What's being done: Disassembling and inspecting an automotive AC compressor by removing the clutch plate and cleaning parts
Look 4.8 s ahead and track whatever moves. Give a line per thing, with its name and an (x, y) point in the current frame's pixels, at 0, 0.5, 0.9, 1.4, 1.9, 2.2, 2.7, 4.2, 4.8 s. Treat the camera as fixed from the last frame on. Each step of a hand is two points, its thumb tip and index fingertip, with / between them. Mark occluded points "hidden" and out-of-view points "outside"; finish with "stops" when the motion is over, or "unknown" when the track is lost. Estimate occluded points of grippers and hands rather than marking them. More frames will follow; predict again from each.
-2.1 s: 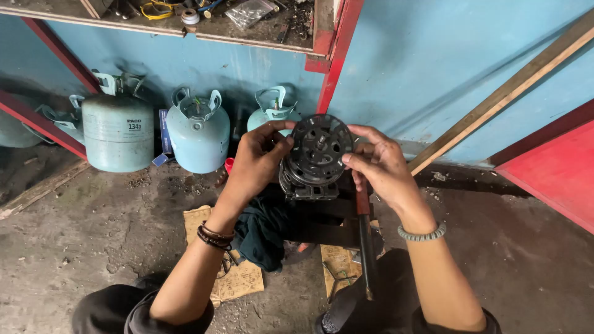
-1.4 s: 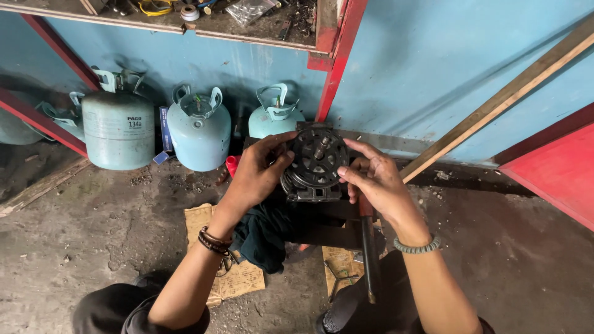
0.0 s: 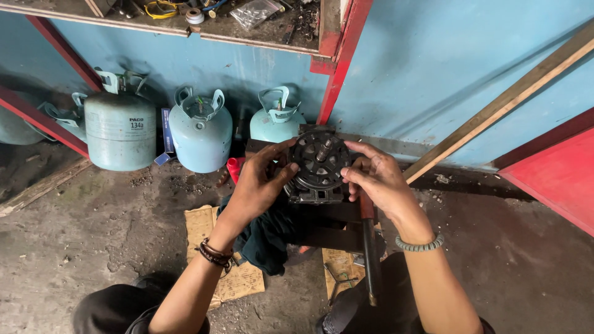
left hand: (296, 172)/(296, 144) (300, 171)/(300, 137) (295, 160)/(299, 130) (287, 159)/(289, 130) (307, 184)/(294, 144) (302, 182)/(294, 147) (293, 169)/(302, 135) (295, 175)/(301, 138) (299, 177)/(296, 138)
right hand: (343, 171)/(345, 145) (337, 176)/(343, 138) (348, 165)/(343, 146) (343, 166)/(339, 177) (344, 176)/(338, 181) (338, 178)/(334, 190) (335, 180)/(323, 198) (330, 182)/(319, 200) (340, 174)/(334, 188)

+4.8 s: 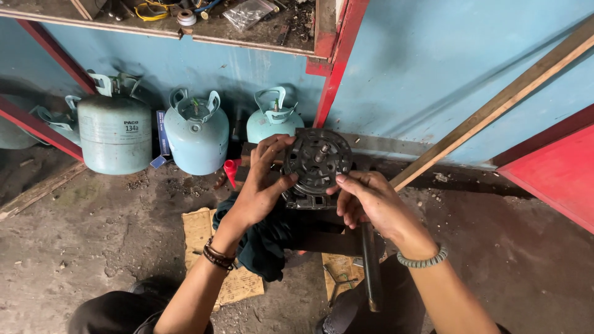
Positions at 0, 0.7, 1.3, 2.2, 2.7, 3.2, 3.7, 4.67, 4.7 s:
left hand: (298, 181)/(295, 141) (299, 131)/(315, 125) (292, 159)/(291, 155) (295, 174)/(296, 146) (295, 175)/(299, 148) (296, 176)/(298, 147) (293, 175)/(296, 148) (296, 181)/(296, 149) (298, 182)/(297, 149)
right hand: (340, 177)/(333, 192) (350, 163)/(347, 172) (349, 141)/(347, 142) (332, 141)/(329, 136) (330, 138)/(327, 132) (326, 140)/(323, 134) (325, 142)/(322, 136) stops

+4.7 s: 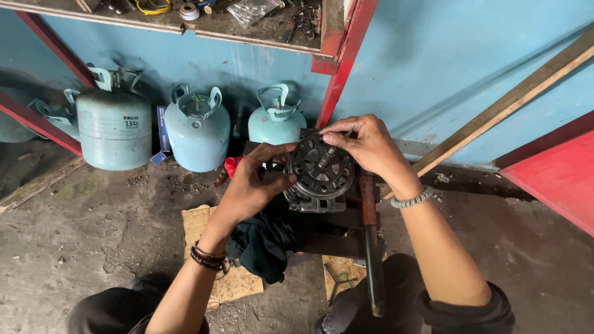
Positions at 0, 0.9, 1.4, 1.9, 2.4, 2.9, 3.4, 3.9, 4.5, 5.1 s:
black perforated round gasket plate: (322, 165) (323, 165) (323, 165) (322, 165) (319, 164) (324, 164) (325, 160) (332, 147) (353, 114) (336, 120)
left hand: (300, 183)/(298, 148) (304, 183)/(297, 148) (305, 184)/(297, 147) (303, 184)/(295, 147) (302, 185)/(292, 150) (297, 174)/(296, 149) (292, 173)/(296, 151) (297, 164)/(305, 144) (317, 214)/(285, 165) (302, 153)/(297, 120)
right hand: (323, 139)/(321, 134) (324, 140)/(324, 134) (322, 139)/(322, 133) (322, 140)/(320, 133) (321, 139)/(320, 132) (326, 134)/(323, 133) (323, 130)/(320, 135) (342, 108)/(337, 110) (388, 100)/(383, 76) (361, 140)/(362, 113)

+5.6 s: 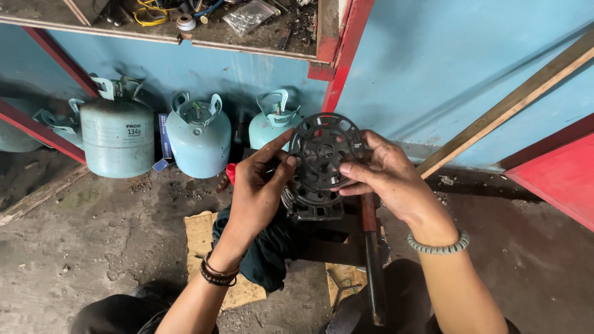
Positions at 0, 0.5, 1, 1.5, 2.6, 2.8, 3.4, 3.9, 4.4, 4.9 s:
black perforated round gasket plate: (328, 149) (326, 155) (321, 164) (318, 170) stops
left hand: (293, 164)/(293, 132) (285, 162)/(288, 137) (290, 168)/(288, 145) (289, 167)/(289, 148) (291, 170)/(287, 158) (293, 170)/(286, 159) (291, 173)/(285, 158) (292, 172)/(287, 155) (284, 165)/(280, 150) (283, 168)/(281, 151)
right hand: (342, 169)/(340, 146) (352, 165)/(351, 152) (354, 165)/(351, 174) (348, 167)/(349, 183) (350, 170)/(352, 183) (352, 171)/(353, 182) (351, 171)/(354, 181) (352, 171)/(352, 181) stops

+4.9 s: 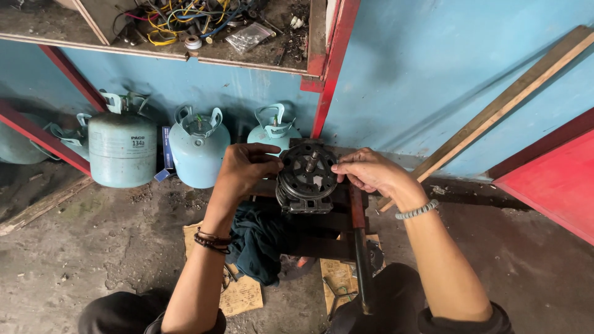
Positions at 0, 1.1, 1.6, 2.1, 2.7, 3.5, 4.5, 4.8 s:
left hand: (277, 166)/(276, 152) (293, 190)/(291, 155) (292, 193)/(294, 157) (304, 195)/(291, 157) (313, 196)/(289, 154) (316, 191)/(288, 154) (288, 164)/(287, 142) (274, 174)/(282, 159)
right hand: (337, 171)/(338, 179) (325, 186)/(323, 158) (322, 189)/(323, 158) (324, 188)/(326, 158) (322, 188)/(324, 157) (322, 185)/(324, 157) (321, 191)/(334, 150) (329, 186)/(339, 153)

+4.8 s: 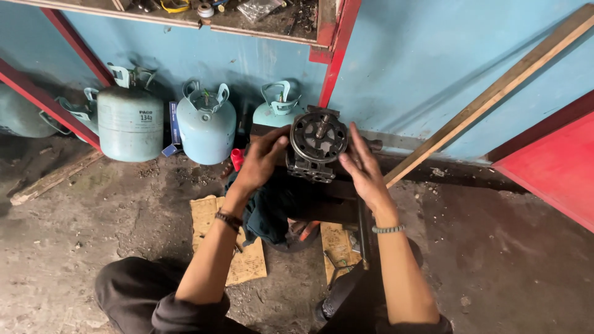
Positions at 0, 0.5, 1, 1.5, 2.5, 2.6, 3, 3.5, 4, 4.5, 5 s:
dark teal rag: (265, 210) (265, 210) (262, 206) (259, 181) (265, 186) (264, 186) (269, 189) (281, 192) (303, 213) (314, 226) (356, 211)
left hand: (289, 140)/(295, 128) (280, 183)/(281, 166) (286, 189)/(277, 194) (232, 158)/(254, 158) (197, 178)/(204, 171) (197, 190)/(200, 189) (220, 242)/(216, 237) (228, 256)/(222, 253) (233, 252)/(224, 250) (239, 259)/(229, 259) (246, 259)/(233, 257)
right hand: (341, 154)/(351, 123) (330, 196)/(328, 192) (292, 221)/(296, 202) (252, 214)/(250, 184) (267, 194)/(279, 171) (266, 196)/(278, 172) (264, 199)/(278, 176) (264, 196)/(279, 174) (271, 211)/(290, 188) (276, 228)/(295, 198) (232, 254)/(229, 246)

